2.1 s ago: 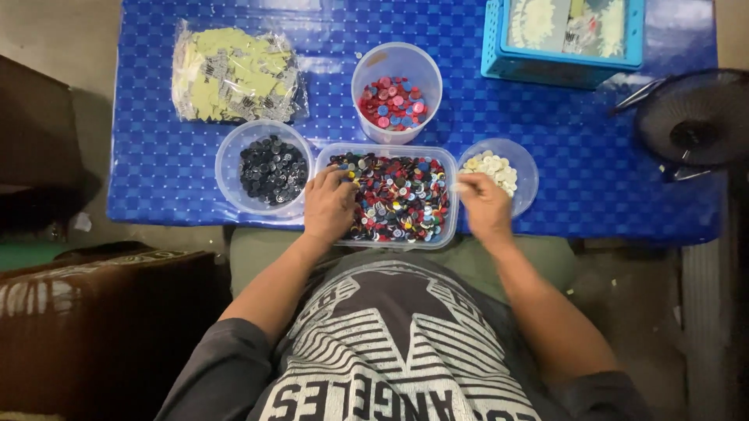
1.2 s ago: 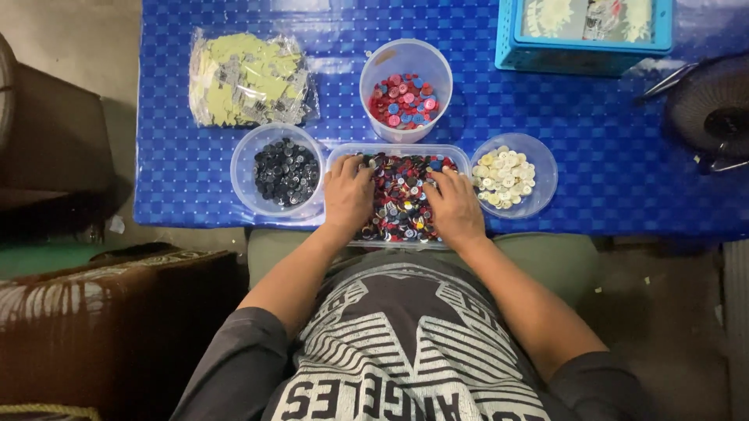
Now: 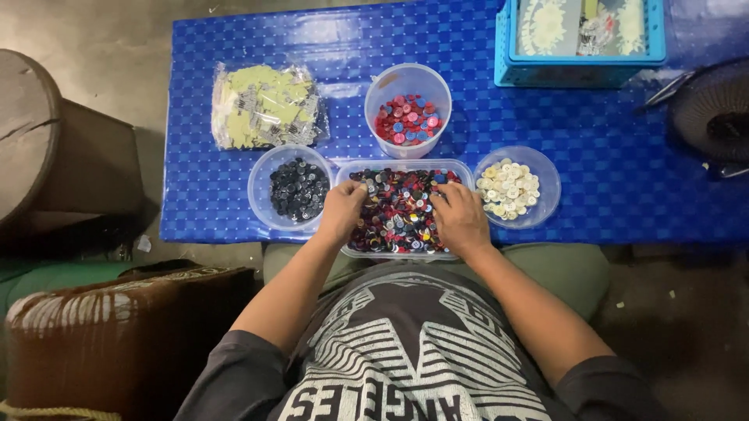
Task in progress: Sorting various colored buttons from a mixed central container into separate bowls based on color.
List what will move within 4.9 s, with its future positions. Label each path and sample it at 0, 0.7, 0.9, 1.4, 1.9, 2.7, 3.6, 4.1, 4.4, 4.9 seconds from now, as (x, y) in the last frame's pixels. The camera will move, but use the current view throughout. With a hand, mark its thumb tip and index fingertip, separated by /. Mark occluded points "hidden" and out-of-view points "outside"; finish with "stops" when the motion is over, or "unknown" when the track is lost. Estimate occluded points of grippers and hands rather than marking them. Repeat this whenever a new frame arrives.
small black button: (365, 187) (276, 181) hidden hidden hidden hidden hidden hidden hidden hidden
small red button: hidden hidden hidden hidden hidden hidden hidden (424, 185) (435, 154) hidden
left hand: (365, 189)/(368, 195) (277, 183)/(271, 192) (297, 175)/(288, 182) (373, 207)/(367, 197) (377, 215)/(373, 200) (374, 212)/(370, 202) (374, 215)/(371, 203) (375, 214)/(371, 202) (376, 214)/(373, 202) (376, 211)/(370, 214)
right hand: (435, 211)/(433, 197) (434, 209)/(432, 198) (433, 209)/(432, 198) (426, 204)/(427, 194) (420, 182)/(422, 185) (425, 192)/(428, 192) (430, 179)/(426, 172) (425, 187)/(426, 185) (436, 160)/(438, 159) (439, 206)/(441, 194)

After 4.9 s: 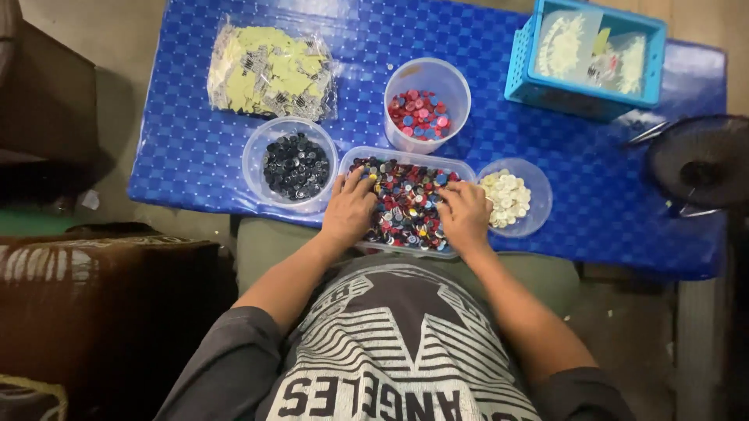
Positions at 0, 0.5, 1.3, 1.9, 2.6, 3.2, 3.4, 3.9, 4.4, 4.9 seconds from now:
small black button: hidden hidden (380, 191) (321, 164) hidden hidden hidden hidden hidden hidden
left hand: (376, 200)/(370, 202) (375, 202)/(371, 199) (380, 197)/(380, 188) (333, 171)/(332, 161) (381, 197)/(376, 199) (374, 200)/(370, 199) (373, 200)/(369, 198) (373, 200)/(370, 200) (374, 200)/(371, 200) (384, 195)/(386, 196)
right hand: (438, 204)/(441, 193) (433, 202)/(440, 196) (435, 205)/(440, 198) (435, 204)/(440, 197) (432, 205)/(434, 196) (437, 202)/(441, 202) (439, 202)/(444, 204) (444, 203)/(444, 198) (385, 167)/(379, 151) (427, 208)/(430, 199)

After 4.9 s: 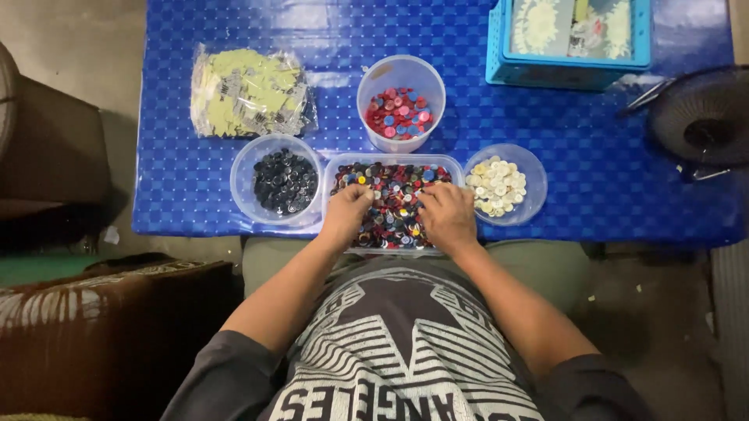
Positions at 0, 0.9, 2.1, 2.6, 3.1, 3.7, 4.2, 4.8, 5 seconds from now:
right hand: (418, 207)/(419, 197) (419, 205)/(419, 198) (431, 199)/(432, 201) (426, 173)/(427, 177) (423, 206)/(426, 200) (429, 200)/(432, 199) (379, 177)/(379, 167) (422, 199)/(429, 190) (420, 200)/(430, 192)

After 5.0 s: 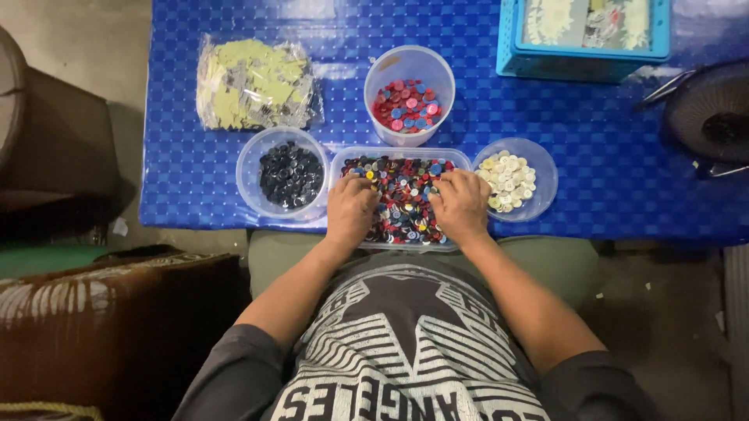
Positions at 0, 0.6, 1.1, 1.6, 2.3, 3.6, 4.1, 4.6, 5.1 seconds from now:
left hand: (377, 196)/(375, 196) (380, 198)/(379, 185) (375, 208)/(372, 195) (373, 198)/(368, 199) (366, 192)/(370, 197) (369, 198)/(370, 188) (384, 185)/(374, 176) (388, 191)/(388, 201) (366, 188)/(355, 196)
right hand: (428, 194)/(438, 186) (424, 199)/(432, 185) (443, 194)/(442, 195) (448, 184)/(443, 182) (439, 198)/(441, 200) (432, 198)/(431, 183) (412, 183)/(424, 166) (404, 190)/(399, 196) (436, 192)/(447, 200)

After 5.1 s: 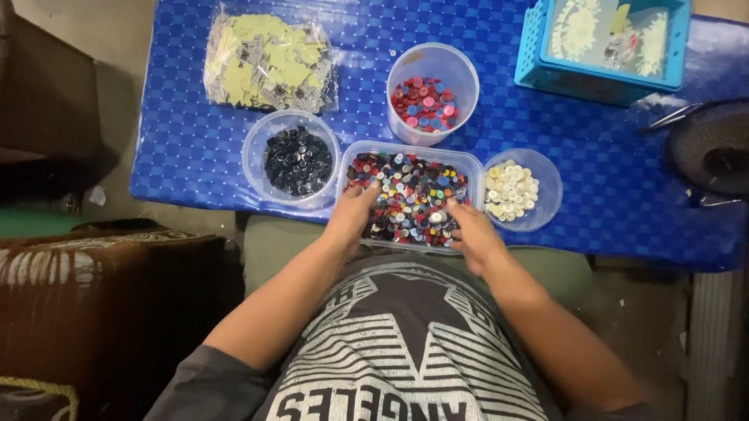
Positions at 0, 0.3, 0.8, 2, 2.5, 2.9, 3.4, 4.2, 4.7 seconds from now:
left hand: (383, 186)/(366, 192) (386, 180)/(374, 189) (385, 173)/(384, 186) (385, 195)/(383, 184) (378, 208)/(373, 204) (405, 204)/(403, 174) (393, 202)/(383, 196) (409, 159)/(411, 154) (409, 169)/(413, 165)
right hand: (449, 198)/(456, 206) (439, 192)/(442, 200) (436, 189)/(430, 188) (446, 203)/(443, 190) (435, 214)/(429, 205) (412, 201)/(419, 169) (432, 207)/(433, 202) (436, 197)/(441, 198) (433, 202)/(439, 196)

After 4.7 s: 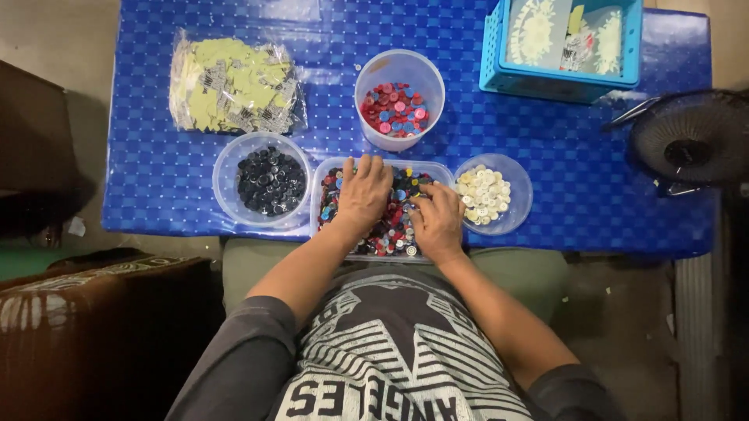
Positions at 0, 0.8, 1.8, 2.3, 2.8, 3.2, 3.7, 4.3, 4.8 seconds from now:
left hand: (382, 177)/(385, 174) (367, 181)/(359, 182) (382, 195)/(379, 192) (381, 188)/(378, 191) (369, 196)/(368, 194) (378, 178)/(370, 182) (380, 152)/(379, 141) (348, 212)/(350, 207) (348, 185)/(341, 180)
right hand: (408, 209)/(413, 202) (401, 202)/(409, 202) (421, 137)/(421, 137) (407, 157)/(403, 139) (417, 177)/(413, 168) (405, 184)/(400, 171) (406, 196)/(412, 193) (402, 191)/(404, 183) (413, 205)/(412, 199)

